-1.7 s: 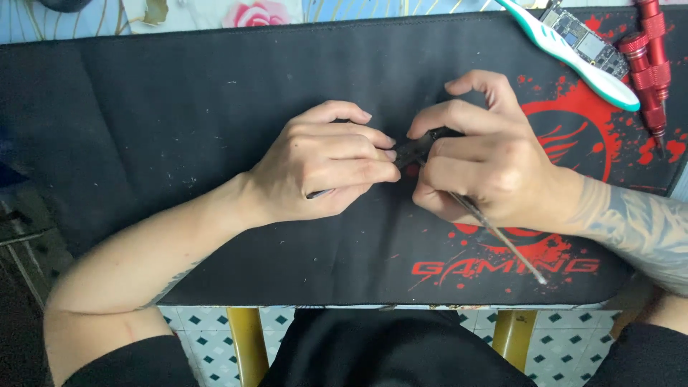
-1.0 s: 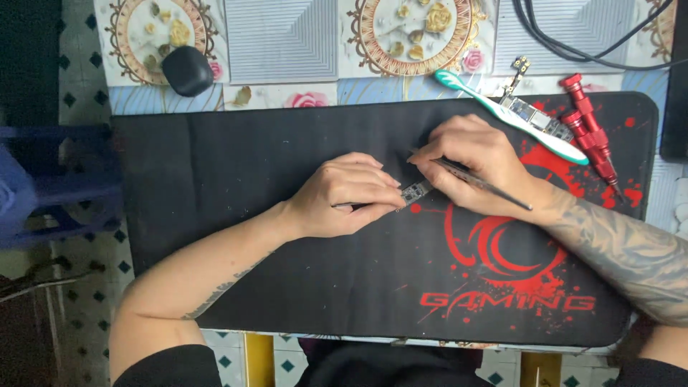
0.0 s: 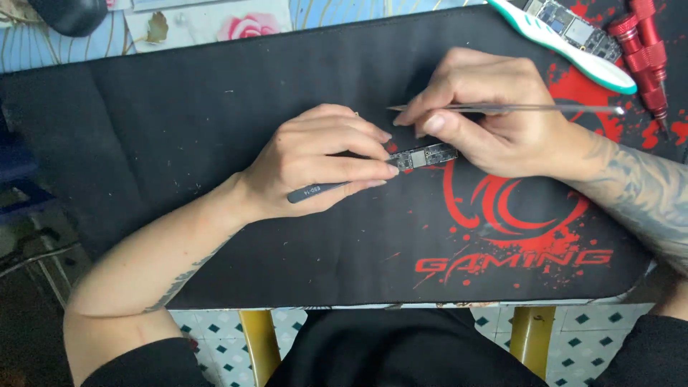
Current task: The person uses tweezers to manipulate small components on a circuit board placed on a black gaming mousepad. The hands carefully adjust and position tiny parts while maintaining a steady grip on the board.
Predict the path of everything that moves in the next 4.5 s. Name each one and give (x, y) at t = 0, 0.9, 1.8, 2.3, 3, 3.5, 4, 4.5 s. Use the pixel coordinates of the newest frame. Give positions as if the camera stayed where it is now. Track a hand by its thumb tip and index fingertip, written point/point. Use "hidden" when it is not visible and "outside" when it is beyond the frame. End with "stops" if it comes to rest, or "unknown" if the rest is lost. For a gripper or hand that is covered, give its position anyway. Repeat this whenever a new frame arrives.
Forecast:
dark phone circuit board: (411, 159) (400, 156) (394, 156) (397, 156) (407, 153) (416, 166) stops
silver perforated tweezers: (503, 109) (469, 116) (466, 143) (476, 141) (498, 54) (476, 84) (477, 104) (479, 120)
black tweezers: (323, 188) (317, 181) (314, 184) (315, 182) (318, 173) (353, 164) (356, 171) (356, 171)
left hand: (388, 179)/(390, 173) (384, 169)/(390, 167) (379, 169)/(388, 167) (378, 168)/(389, 167) (380, 164)/(386, 167) (404, 154)/(409, 161) (407, 160)/(409, 169) (407, 168)/(417, 173)
right hand: (427, 122)/(404, 116) (410, 148)/(431, 140) (407, 151)/(429, 153) (423, 151)/(434, 159) (450, 62)/(469, 65) (425, 120)/(455, 117) (420, 137)/(455, 138) (420, 153)/(456, 153)

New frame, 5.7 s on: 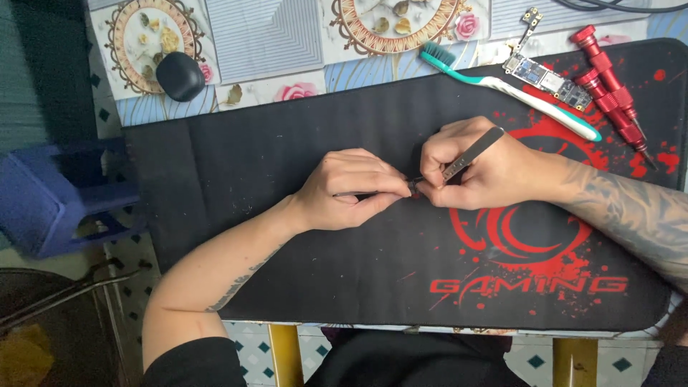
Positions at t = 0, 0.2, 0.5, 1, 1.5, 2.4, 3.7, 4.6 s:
silver perforated tweezers: (459, 163) (463, 151) (474, 128) (484, 160) (484, 165) (484, 166) (483, 164) (486, 160)
left hand: (401, 188)/(411, 194) (397, 191)/(407, 197) (396, 176)/(399, 185) (396, 179)/(395, 184) (395, 178)/(396, 184) stops
right hand: (416, 187)/(442, 189) (418, 176)/(443, 178) (416, 156)/(441, 150) (437, 168)/(457, 170) (434, 174)/(454, 174) (440, 173)/(456, 174) (437, 176)/(457, 173) (428, 172)/(455, 176)

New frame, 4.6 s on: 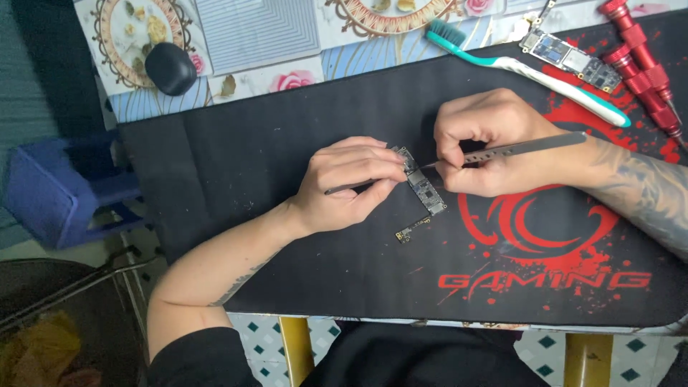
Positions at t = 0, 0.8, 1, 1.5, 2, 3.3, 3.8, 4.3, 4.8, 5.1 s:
silver perforated tweezers: (500, 152) (497, 161) (502, 159) (497, 164) (502, 163) (501, 164) (499, 162) (501, 167) stops
right hand: (436, 165)/(465, 170) (431, 166)/(461, 177) (435, 164)/(469, 173) (427, 166)/(461, 176) (432, 159)/(465, 174) (432, 165)/(465, 178) (431, 164)/(463, 179) (432, 165)/(465, 182) (432, 170)/(462, 186) (427, 171)/(459, 187)

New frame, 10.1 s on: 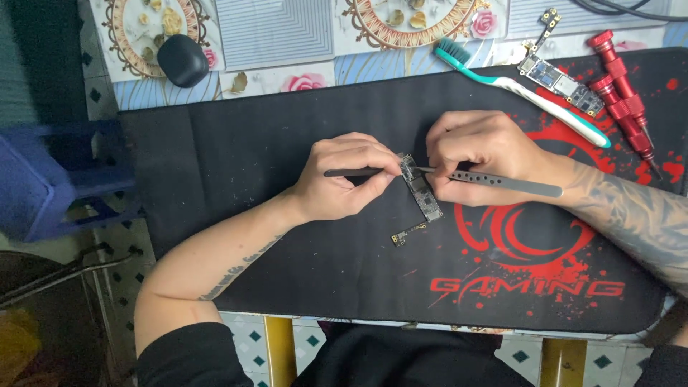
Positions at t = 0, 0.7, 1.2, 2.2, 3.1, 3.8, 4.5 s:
right hand: (424, 176)/(448, 188) (430, 175)/(444, 184) (425, 170)/(426, 176) (422, 187)/(444, 196) (427, 186)/(451, 194) stops

